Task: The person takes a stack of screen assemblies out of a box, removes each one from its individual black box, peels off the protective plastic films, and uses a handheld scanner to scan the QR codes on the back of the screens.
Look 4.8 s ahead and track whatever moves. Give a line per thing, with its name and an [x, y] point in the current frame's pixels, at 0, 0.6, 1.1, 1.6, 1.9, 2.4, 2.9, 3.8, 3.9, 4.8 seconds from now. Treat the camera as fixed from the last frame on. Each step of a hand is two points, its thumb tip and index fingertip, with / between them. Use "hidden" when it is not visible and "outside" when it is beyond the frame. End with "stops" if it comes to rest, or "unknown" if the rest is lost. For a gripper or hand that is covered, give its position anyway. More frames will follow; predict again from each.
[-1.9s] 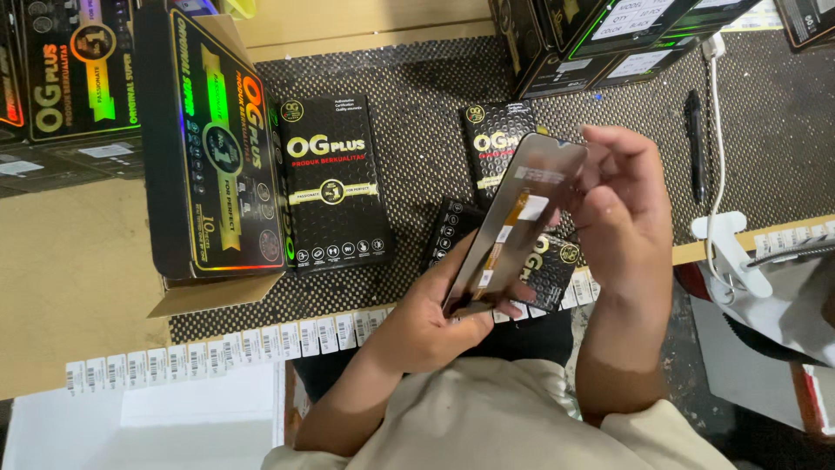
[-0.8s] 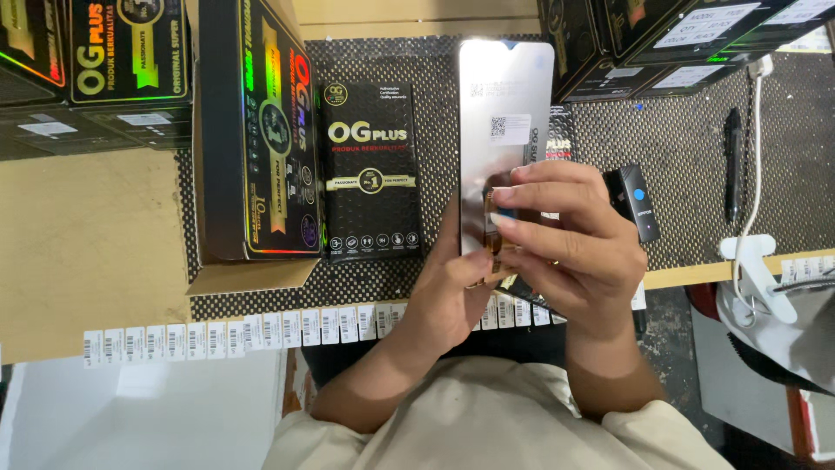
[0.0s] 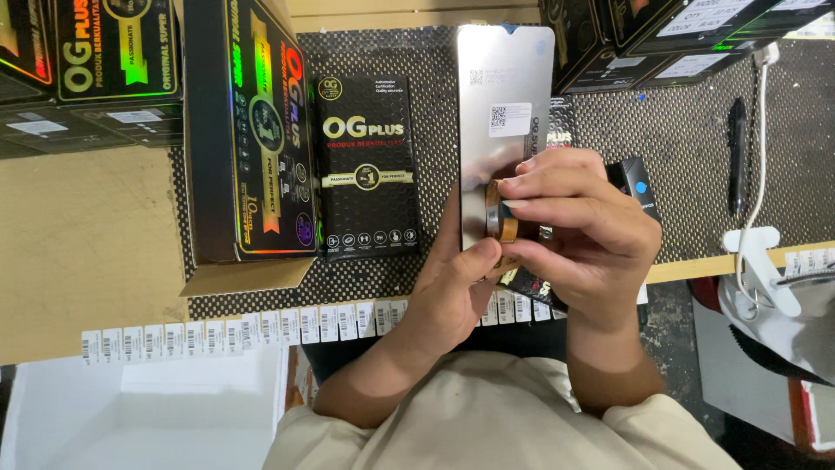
phone screen assembly with flex cable: [502, 144] [453, 131] [465, 150] [468, 149] [450, 134] [492, 150] [522, 201] [558, 182] [533, 187] [528, 202]
clear OG Plus protective film: hidden hidden hidden hidden hidden hidden hidden [558, 182] [533, 187] [511, 225]
left hand: [494, 240]/[496, 162] [459, 249]/[474, 156] [464, 263]/[464, 149] [456, 228]/[478, 142] [449, 217]/[467, 132] [481, 265]/[493, 174] [510, 289]/[516, 210] [507, 310]/[498, 249] [501, 309]/[493, 276] [498, 311]/[493, 299]
right hand: [501, 247]/[516, 210] [557, 354]/[555, 343] [477, 313]/[470, 325] [487, 329]/[472, 320] [510, 376]/[488, 376] [581, 361]/[595, 351] [568, 218]/[576, 189] [588, 215]/[579, 177] [561, 217]/[558, 182] [534, 211]/[548, 221]

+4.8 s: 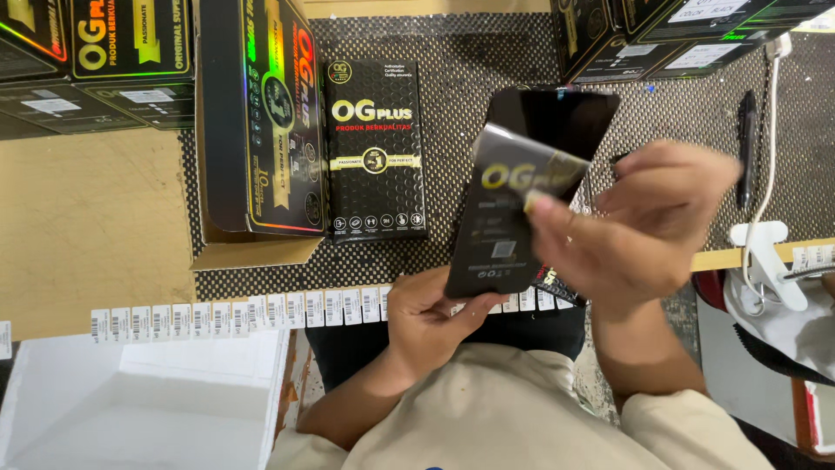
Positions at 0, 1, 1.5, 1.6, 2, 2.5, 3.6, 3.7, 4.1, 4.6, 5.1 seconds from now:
phone screen assembly with flex cable: [532, 189] [481, 125] [494, 125] [493, 125] [494, 123] [520, 141] [528, 150] [527, 148] [534, 165] [527, 153] [546, 155]
clear OG Plus protective film: [515, 209] [455, 348] [595, 331] [601, 330] [640, 291] [616, 295] [528, 150] [527, 148] [534, 165] [527, 153] [546, 155]
left hand: [501, 298]/[496, 287] [495, 235]/[480, 265] [495, 244]/[483, 244] [494, 244]/[487, 238] [497, 252]/[491, 230] [489, 262]/[490, 256] [503, 263]/[500, 247] [503, 262]/[498, 247] [504, 275]/[502, 266] [493, 270]/[491, 263] [506, 277]/[499, 254]
right hand: [539, 195]/[552, 205] [470, 461]/[494, 463] [740, 414]/[739, 416] [737, 406]/[746, 405] [794, 319]/[790, 305] [793, 318]/[769, 342] [532, 284]/[489, 260] [529, 283]/[488, 259] [640, 143]/[587, 89] [561, 242]/[558, 229] [512, 258]/[510, 260]

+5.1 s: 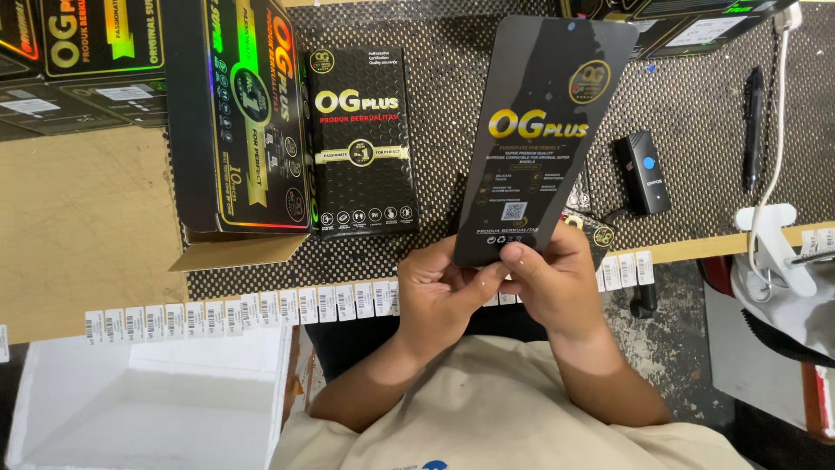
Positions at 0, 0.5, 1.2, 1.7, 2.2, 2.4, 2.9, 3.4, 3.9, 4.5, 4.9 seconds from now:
phone screen assembly with flex cable: [543, 141] [543, 145] [568, 144] [509, 152] [504, 171] [499, 173] [489, 185] [479, 180] [504, 183] [490, 172] [476, 172]
clear OG Plus protective film: [543, 141] [543, 145] [568, 144] hidden hidden hidden hidden hidden hidden hidden hidden
white barcode sticker: hidden hidden hidden hidden hidden hidden [644, 266] [662, 257] [550, 248] [475, 206] [468, 195]
left hand: [503, 269]/[496, 245] [504, 271]/[497, 245] [519, 279]/[497, 212] [511, 255]/[499, 168] [508, 292]/[491, 207] [507, 296]/[494, 222] [503, 297]/[481, 218] [500, 290]/[479, 217] [503, 302]/[489, 224] [496, 290]/[477, 202] [491, 285]/[467, 199]
right hand: [510, 249]/[509, 251] [538, 229]/[504, 246] [562, 215]/[553, 185] [505, 250]/[521, 180] [546, 306]/[557, 248] [590, 284]/[585, 254] [662, 267]/[670, 272] [667, 267]/[688, 271] [560, 261]/[585, 254] [465, 208]/[505, 206] [512, 188]/[571, 174]

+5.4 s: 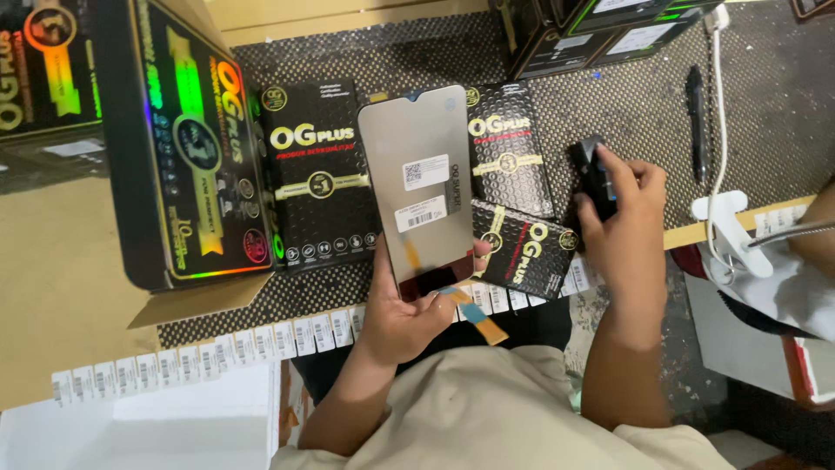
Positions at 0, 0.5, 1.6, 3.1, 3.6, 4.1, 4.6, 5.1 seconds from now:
phone screen assembly with flex cable: [420, 191] [415, 192] [435, 195] [561, 191] [636, 188] [703, 171] [602, 146] hidden
black OG Plus bubble sleeve: [502, 248] [502, 248] [502, 248] [502, 248] [496, 247] [519, 230] [520, 206] [486, 197]
black handheld scanner: [596, 179] [578, 185] [527, 275] [606, 148] stops
clear OG Plus protective film: hidden hidden hidden [561, 191] [636, 188] [703, 171] [602, 146] hidden
left hand: [454, 298]/[429, 223] [449, 284]/[424, 219] [464, 306]/[432, 221] [509, 258]/[535, 200] [537, 295]/[535, 204] [564, 272]/[529, 183] [535, 254]/[491, 166] [513, 252]/[426, 162]
right hand: [585, 201]/[604, 151] [578, 205]/[594, 170] [528, 316]/[541, 266] [542, 239]/[534, 217] [634, 212]/[630, 199] [682, 206]/[692, 180] [590, 204]/[564, 174] [506, 295]/[494, 201]

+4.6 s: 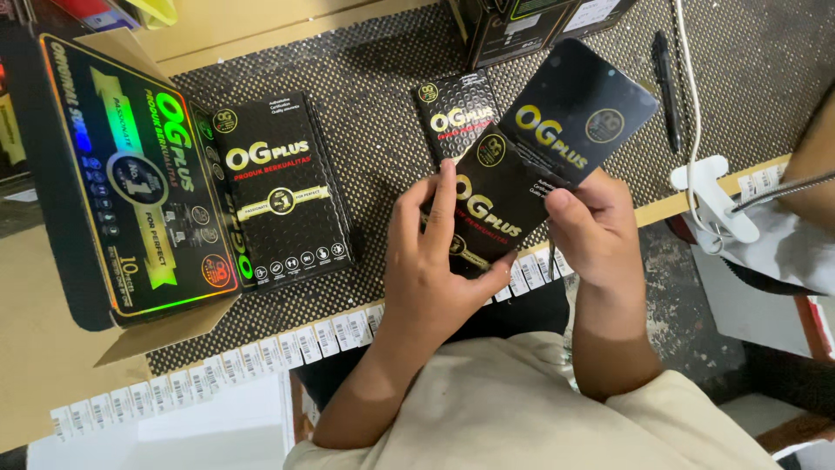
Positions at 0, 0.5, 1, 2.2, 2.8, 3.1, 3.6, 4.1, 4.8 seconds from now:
phone screen assembly with flex cable: hidden hidden hidden hidden [570, 205] [581, 158] [549, 148] [473, 258] [404, 210]
black OG Plus bubble sleeve: [485, 202] [445, 199] [481, 138] [453, 135] stops
black OG Plus bubble sleeve: [277, 189] [277, 189] [277, 189] [457, 250] [482, 249] [456, 223] [441, 221] [419, 211] [419, 211]
left hand: [509, 248]/[449, 165] [480, 251]/[380, 170] [340, 313]/[302, 266] [432, 319]/[351, 241] [447, 309]/[401, 232] [445, 291]/[386, 217] [445, 284]/[404, 220] [379, 356]/[427, 237] [405, 303]/[395, 221]
right hand: [558, 192]/[531, 163] [481, 294]/[461, 199] [525, 163]/[525, 105] [546, 227]/[548, 225] [564, 232]/[551, 242] [646, 143]/[625, 149] [628, 138]/[614, 161] [529, 189]/[539, 223] [445, 239]/[434, 159]

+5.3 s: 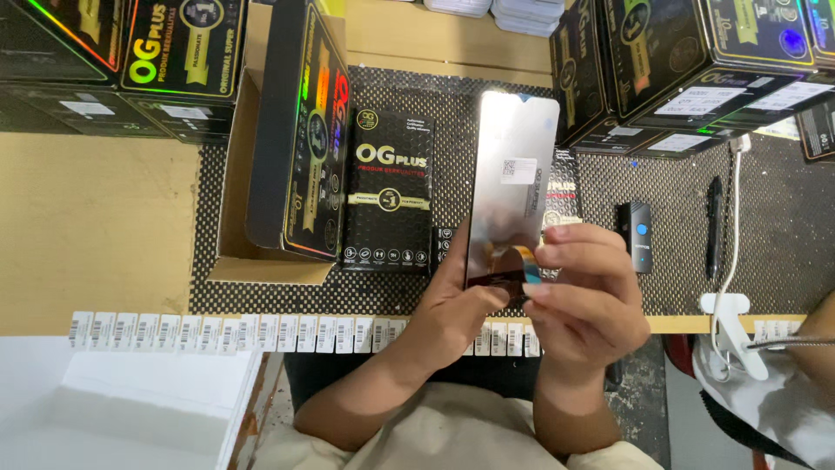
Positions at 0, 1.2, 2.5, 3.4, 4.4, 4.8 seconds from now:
phone screen assembly with flex cable: [510, 193] [494, 174] [489, 122] [461, 135] [448, 130] [502, 173]
left hand: [507, 294]/[504, 208] [472, 246]/[484, 200] [477, 201]/[481, 153] [457, 241]/[469, 149] [450, 216]/[456, 139] [491, 292]/[480, 201]
right hand: [518, 304]/[529, 291] [477, 248]/[490, 223] [481, 197]/[491, 168] [470, 306]/[466, 288] [501, 356]/[490, 360] [554, 242]/[554, 243]

